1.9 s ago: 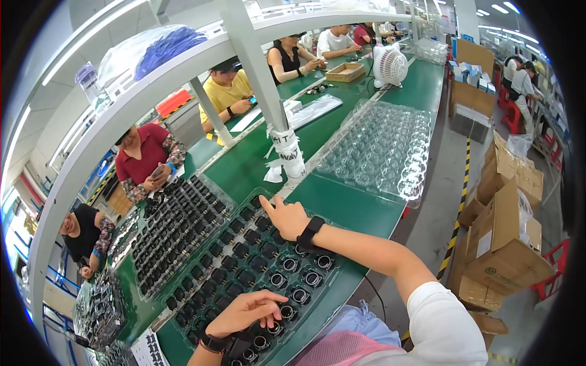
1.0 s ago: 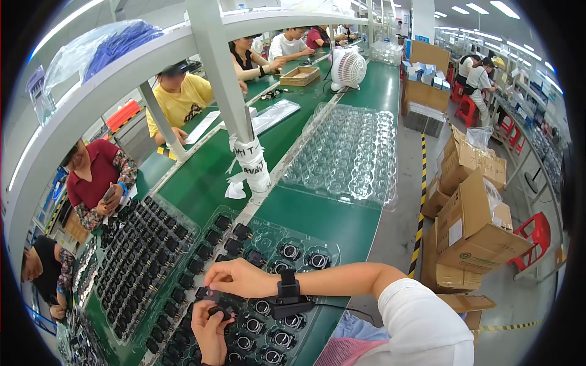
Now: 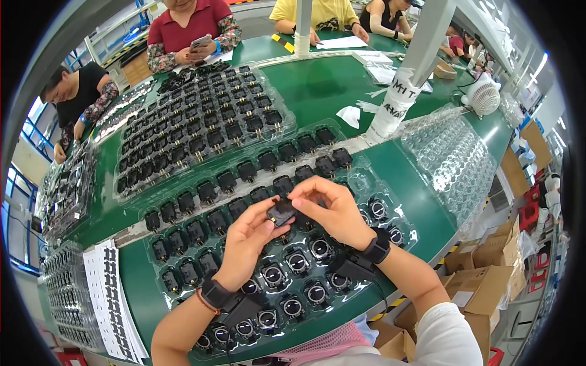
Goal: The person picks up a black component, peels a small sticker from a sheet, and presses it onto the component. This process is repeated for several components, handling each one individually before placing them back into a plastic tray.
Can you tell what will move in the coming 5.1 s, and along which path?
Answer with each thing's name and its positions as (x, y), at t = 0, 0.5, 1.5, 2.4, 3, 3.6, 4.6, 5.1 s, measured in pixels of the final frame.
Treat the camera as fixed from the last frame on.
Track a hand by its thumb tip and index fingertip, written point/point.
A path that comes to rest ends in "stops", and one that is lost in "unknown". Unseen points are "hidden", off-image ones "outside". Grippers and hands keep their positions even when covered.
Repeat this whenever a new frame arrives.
black square component: (281, 213) (280, 214) (282, 219) (267, 219) (263, 224) (274, 223) (360, 184) (363, 178)
small black sticker: (284, 205) (281, 212) (283, 217) (263, 216) (257, 220) hidden hidden hidden
left hand: (274, 223)/(278, 198) (272, 222)/(278, 198) (276, 224)/(282, 200) (262, 221)/(257, 210) (258, 216)/(251, 210) (256, 214)/(253, 210) (174, 260)/(173, 233) (120, 316)/(107, 290)
right hand: (297, 205)/(295, 199) (294, 212)/(293, 206) (294, 215)/(293, 209) (289, 213)/(278, 195) (294, 200)/(287, 192) (275, 231)/(277, 211) (362, 172)/(359, 169) (373, 169)/(368, 153)

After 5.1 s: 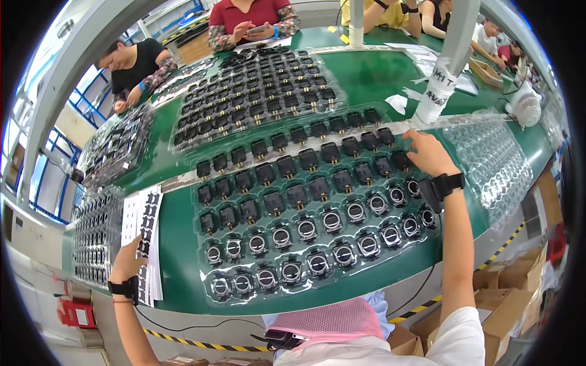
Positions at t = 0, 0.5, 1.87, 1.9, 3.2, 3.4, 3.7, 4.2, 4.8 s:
black square component: (214, 253) (214, 253) (214, 253) (214, 253) (214, 253) (214, 253) (214, 253) (214, 253) (289, 214)
white sheet of black stickers: (146, 240) (148, 243) (336, 182) (334, 182) (368, 198) (367, 200) (365, 196) stops
small black sticker: hidden hidden (293, 175) (294, 177) (302, 195) (302, 196) (319, 174) (306, 177) (301, 181)
small black sticker: hidden hidden (311, 173) (312, 174) hidden hidden (314, 194) (314, 194) hidden
left hand: (144, 263)/(139, 236) (143, 260)/(138, 242) (282, 174)/(286, 169) (286, 175)/(289, 171) (305, 213)/(305, 191) (305, 213)/(305, 190) (276, 207)/(265, 172) (226, 263)/(210, 251) (284, 230)/(283, 200)
right hand: (412, 153)/(409, 138) (414, 145)/(415, 128) (378, 151)/(370, 134) (364, 159)/(356, 141) (313, 198)/(309, 192) (315, 196)/(312, 190) (324, 178)/(319, 177) (318, 180)/(314, 163) (313, 186)/(310, 177)

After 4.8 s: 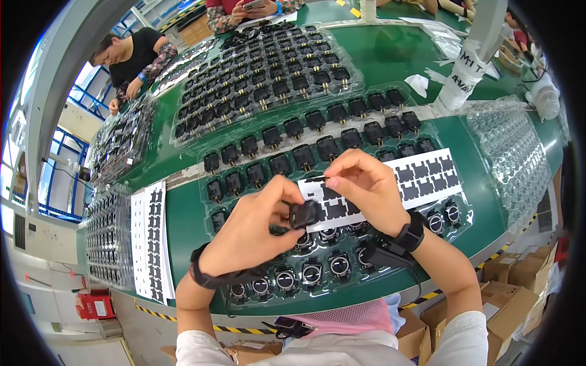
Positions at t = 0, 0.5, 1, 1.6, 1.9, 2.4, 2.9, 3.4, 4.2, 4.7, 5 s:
black square component: (305, 214) (305, 193) (304, 192) hidden hidden hidden hidden (229, 254) hidden hidden hidden
white sheet of black stickers: (385, 189) (385, 189) (385, 189) (385, 189) (385, 189) (385, 189) (385, 189) (379, 200) (369, 202) stops
small black sticker: (318, 178) (308, 186) (305, 190) hidden hidden hidden hidden (229, 254) hidden hidden hidden
small black sticker: hidden hidden hidden hidden hidden hidden hidden (337, 186) (321, 199) (317, 196) (313, 194)
left hand: (299, 232)/(298, 200) (307, 212)/(298, 180) (307, 209)/(298, 182) (244, 197)/(236, 190) (216, 227)/(211, 215) (214, 245)/(203, 241) (216, 252)/(206, 246) (225, 249)/(214, 246) (322, 220)/(310, 176) (314, 213)/(303, 170) (312, 212)/(300, 165)
right hand: (332, 184)/(328, 174) (326, 194)/(320, 187) (325, 194)/(316, 183) (310, 201)/(298, 177) (318, 200)/(297, 179) (316, 187)/(297, 171) (332, 177)/(323, 161) (344, 175)/(332, 160) (327, 202)/(323, 190) (322, 210)/(321, 199) (322, 207)/(326, 200)

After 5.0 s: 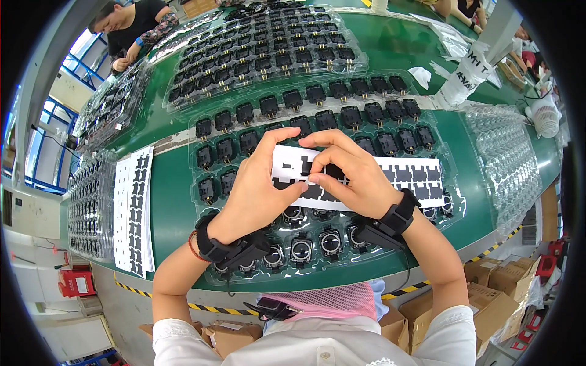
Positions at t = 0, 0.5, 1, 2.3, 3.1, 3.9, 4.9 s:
black square component: (221, 267) (221, 267) (222, 264) (313, 142) (315, 145) (297, 134) (290, 150)
small black sticker: (308, 166) (313, 158) (329, 144) (321, 136) (318, 142) (299, 132) (290, 149)
left hand: (305, 184)/(297, 134) (299, 195)/(296, 142) (228, 265)/(211, 255) (313, 163)/(309, 130) (313, 165)/(314, 131) (296, 144)/(288, 129) (295, 154)/(302, 135)
right hand: (316, 180)/(321, 173) (323, 161)/(319, 157) (337, 150)/(336, 137) (335, 153)/(336, 142) (330, 157)/(332, 148) (341, 151)/(326, 133) (321, 194)/(308, 168)

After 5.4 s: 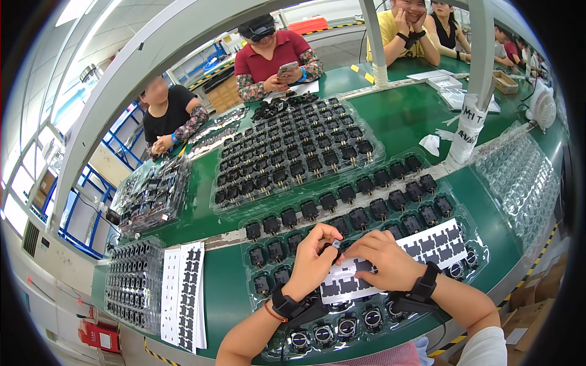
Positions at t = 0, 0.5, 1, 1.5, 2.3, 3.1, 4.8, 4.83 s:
black square component: (331, 250) (326, 250) (258, 334) (275, 344) stops
white sheet of black stickers: (396, 262) (396, 262) (375, 270) (380, 278) (385, 260) (380, 259) (386, 261) (386, 260)
small black sticker: (308, 278) (282, 308) (258, 333) (275, 344) stops
left hand: (333, 251)/(339, 237) (327, 251)/(334, 238) (259, 332)/(258, 320) (271, 336)/(271, 333) (342, 267)/(342, 241) (342, 271)/(347, 251) stops
right hand: (362, 275)/(349, 259) (364, 272)/(353, 256) (366, 250)/(356, 241) (366, 254)/(357, 245) (361, 255)/(362, 241) (362, 262)/(366, 255) stops

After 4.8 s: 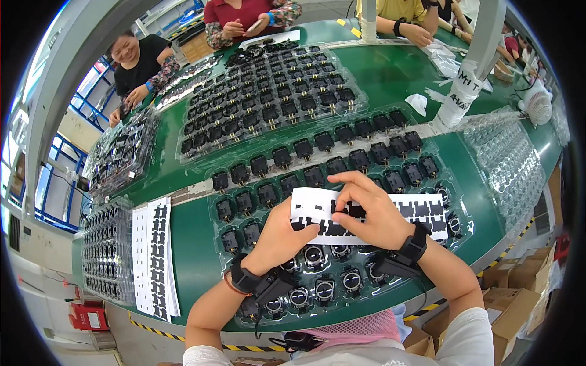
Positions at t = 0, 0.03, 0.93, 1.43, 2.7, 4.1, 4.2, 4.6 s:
white sheet of black stickers: (368, 218) (368, 217) (369, 222) (365, 218) (320, 213) stops
small black sticker: (337, 208) (337, 207) (323, 222) (332, 193) (350, 184) (339, 189) (338, 187) (338, 192)
left hand: (315, 229)/(319, 205) (315, 229)/(319, 205) (324, 230)/(317, 206) (325, 223)/(313, 196) (280, 271)/(260, 249) (323, 236)/(317, 210) (323, 234)/(316, 208) (320, 227)/(313, 201)
right hand: (340, 216)/(345, 207) (339, 217)/(344, 208) (329, 229)/(335, 222) (347, 196)/(344, 192) (350, 199)/(353, 175) (352, 195)/(349, 188) stops

